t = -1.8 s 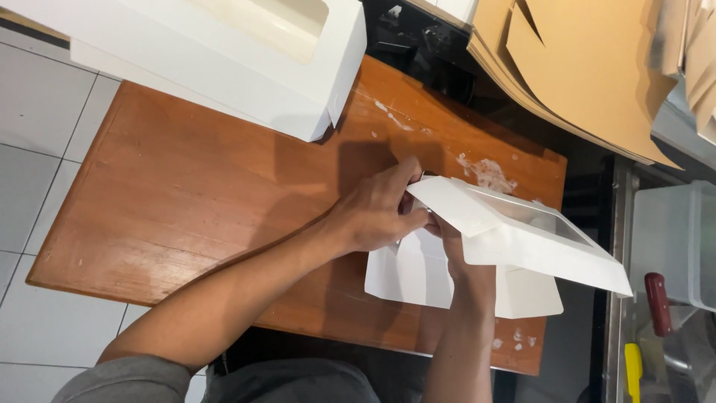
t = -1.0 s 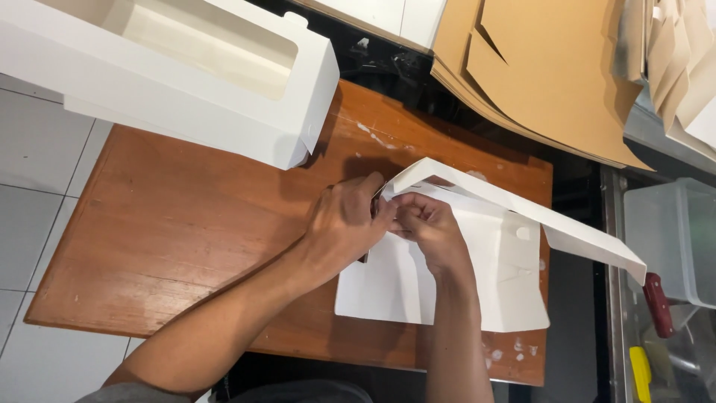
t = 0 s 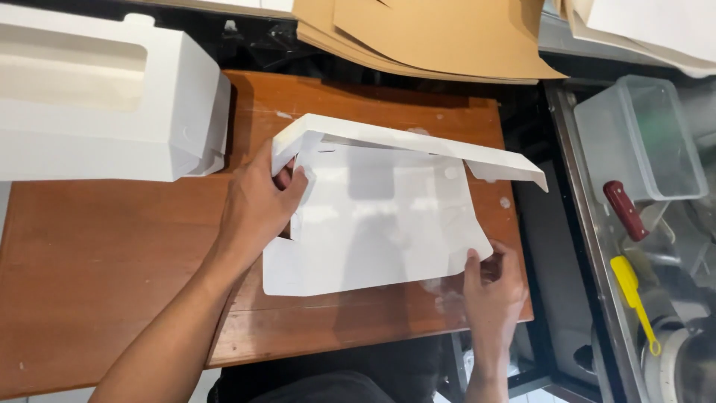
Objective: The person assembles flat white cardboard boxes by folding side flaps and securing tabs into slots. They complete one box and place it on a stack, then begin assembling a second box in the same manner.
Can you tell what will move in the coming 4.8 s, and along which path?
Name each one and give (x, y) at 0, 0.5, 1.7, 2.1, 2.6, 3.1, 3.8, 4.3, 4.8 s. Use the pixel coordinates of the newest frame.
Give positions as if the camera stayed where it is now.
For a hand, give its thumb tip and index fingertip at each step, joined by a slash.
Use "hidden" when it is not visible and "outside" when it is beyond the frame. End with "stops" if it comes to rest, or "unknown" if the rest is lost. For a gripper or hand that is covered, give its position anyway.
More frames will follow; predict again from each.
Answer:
white cardboard box with window lid: (380, 204) (389, 207) (391, 224) (388, 231) (396, 226) (396, 208) (395, 204) (391, 186) (393, 206)
left hand: (297, 174)/(289, 176) (289, 179)/(289, 194) (327, 211)/(318, 195) (319, 207)/(324, 167) (308, 214)/(331, 169) (316, 226)/(335, 169) (329, 192)/(322, 185) (315, 174)/(274, 176) (449, 289)/(440, 265)
right hand: (473, 255)/(486, 247) (491, 226)/(505, 219) (316, 313)/(350, 280) (300, 305)/(293, 295) (305, 261)/(316, 255) (326, 233)/(319, 229) (476, 223)/(481, 204) (464, 215)/(464, 202) (468, 219)/(467, 203)

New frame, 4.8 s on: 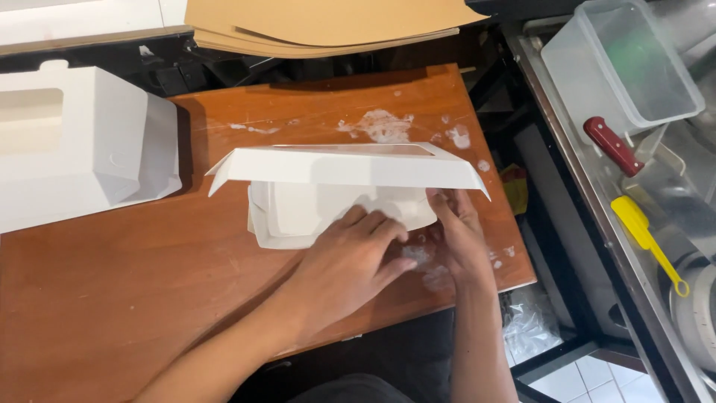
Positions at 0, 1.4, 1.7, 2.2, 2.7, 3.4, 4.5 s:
white cardboard box with window lid: (347, 190) (324, 171) (328, 173) (325, 172) (331, 174) (334, 170) (347, 152)
left hand: (410, 262)/(399, 240) (415, 228)/(404, 231) (418, 220)/(403, 230) (410, 229)/(408, 216) (398, 235)/(410, 202) (389, 235)/(413, 194) (400, 244)/(404, 228)
right hand: (430, 190)/(429, 174) (423, 224)/(425, 226) (425, 209)/(418, 221) (428, 211)/(421, 218) (440, 222)/(433, 221) (434, 217)/(433, 202) (424, 205)/(424, 192)

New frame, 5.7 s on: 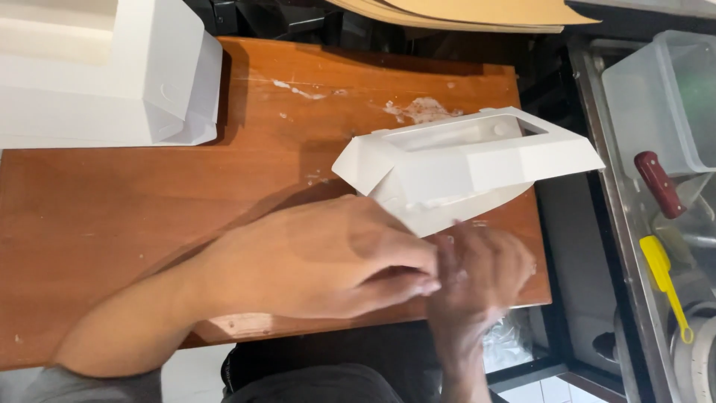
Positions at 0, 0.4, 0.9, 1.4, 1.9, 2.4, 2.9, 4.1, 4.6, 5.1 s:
white cardboard box with window lid: (459, 168) (459, 161) (453, 184) (461, 184) (454, 181) (453, 180) (446, 179) (438, 184) (439, 182) (441, 175)
left hand: (426, 288)/(426, 290) (348, 207)/(357, 193) (344, 211)/(341, 195) (354, 202)/(351, 178) (347, 208)/(341, 181) (354, 202)/(344, 186) (349, 200)/(340, 186) (340, 196)/(332, 177) (345, 198)/(334, 184) (334, 189)/(331, 186)
right hand: (446, 235)/(458, 226) (381, 219)/(382, 223) (367, 207)/(368, 212) (373, 208)/(365, 208) (367, 211)/(369, 212) (367, 212)/(368, 214) (362, 210)/(357, 210) (351, 210)/(358, 209) (351, 208)/(350, 215) (363, 218)/(344, 186)

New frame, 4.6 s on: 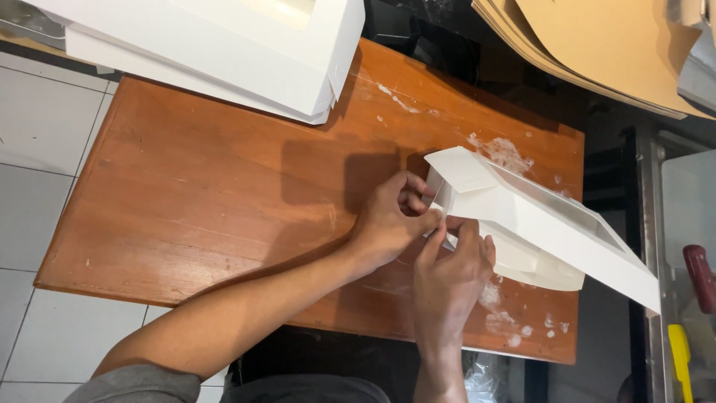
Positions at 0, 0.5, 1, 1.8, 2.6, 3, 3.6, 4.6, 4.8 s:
white cardboard box with window lid: (528, 224) (534, 217) (537, 210) (543, 206) (538, 236) (512, 262) (518, 255) (502, 252) (498, 248)
left hand: (440, 215)/(429, 199) (434, 204)/(429, 201) (440, 207)/(434, 201) (444, 206)/(426, 198) (427, 213)/(422, 206) (417, 205)/(416, 197) (419, 209)/(416, 200) (410, 204)/(403, 206) (413, 205)/(402, 219)
right hand: (446, 226)/(443, 232) (452, 239)/(449, 204) (446, 232)/(443, 199) (471, 229)/(445, 204) (455, 223)/(434, 216) (430, 203)/(413, 196) (425, 195)/(420, 193) (623, 383)/(599, 391) (599, 365)/(635, 347)

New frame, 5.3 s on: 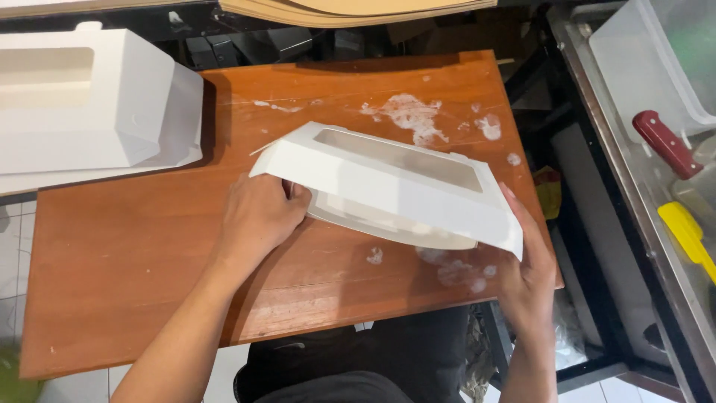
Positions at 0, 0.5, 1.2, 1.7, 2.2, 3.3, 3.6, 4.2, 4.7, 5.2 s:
white cardboard box with window lid: (392, 188) (395, 172) (387, 195) (405, 188) (334, 214) outside outside (28, 50) stops
left hand: (293, 191)/(279, 204) (303, 172)/(292, 190) (260, 189)/(290, 166) (299, 212)/(296, 166) (148, 278)/(133, 205) outside outside (222, 233)/(237, 228) (318, 192)/(293, 211) (301, 177)/(283, 202)
right hand: (504, 237)/(506, 193) (512, 193)/(505, 163) (457, 254)/(466, 202) (468, 237)/(489, 194) (416, 282)/(466, 245) (391, 253)/(412, 199) (395, 255)/(413, 205) (536, 126)/(540, 94) outside outside

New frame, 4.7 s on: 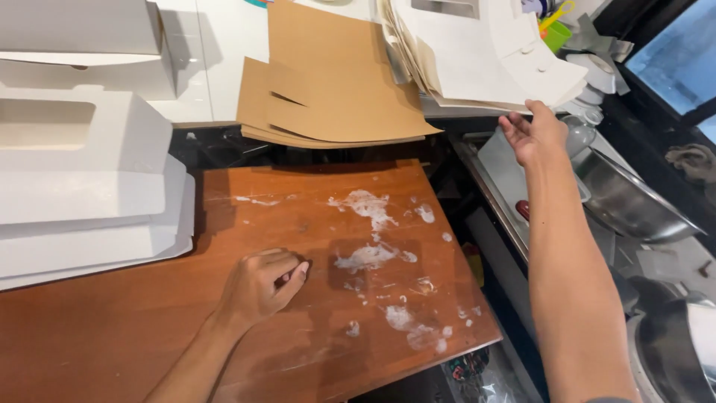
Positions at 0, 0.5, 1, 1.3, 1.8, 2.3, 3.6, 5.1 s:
flat white box blank with window: (492, 50) (478, 37) (499, 32) (513, 18) (498, 29) (492, 31) (497, 21) (515, 11)
left hand: (308, 265)/(284, 283) (292, 253)/(274, 276) (290, 249)/(267, 273) (291, 249)/(269, 274) (291, 248)/(268, 273) (292, 249)/(271, 273) (294, 243)/(290, 268) (273, 232)/(280, 256)
right hand: (529, 99)/(532, 112) (512, 97)/(507, 107) (525, 89)/(535, 71) (526, 89)/(548, 57) (524, 91)/(556, 50) (524, 101)/(546, 75) (554, 96)/(554, 61) (588, 67)/(592, 60)

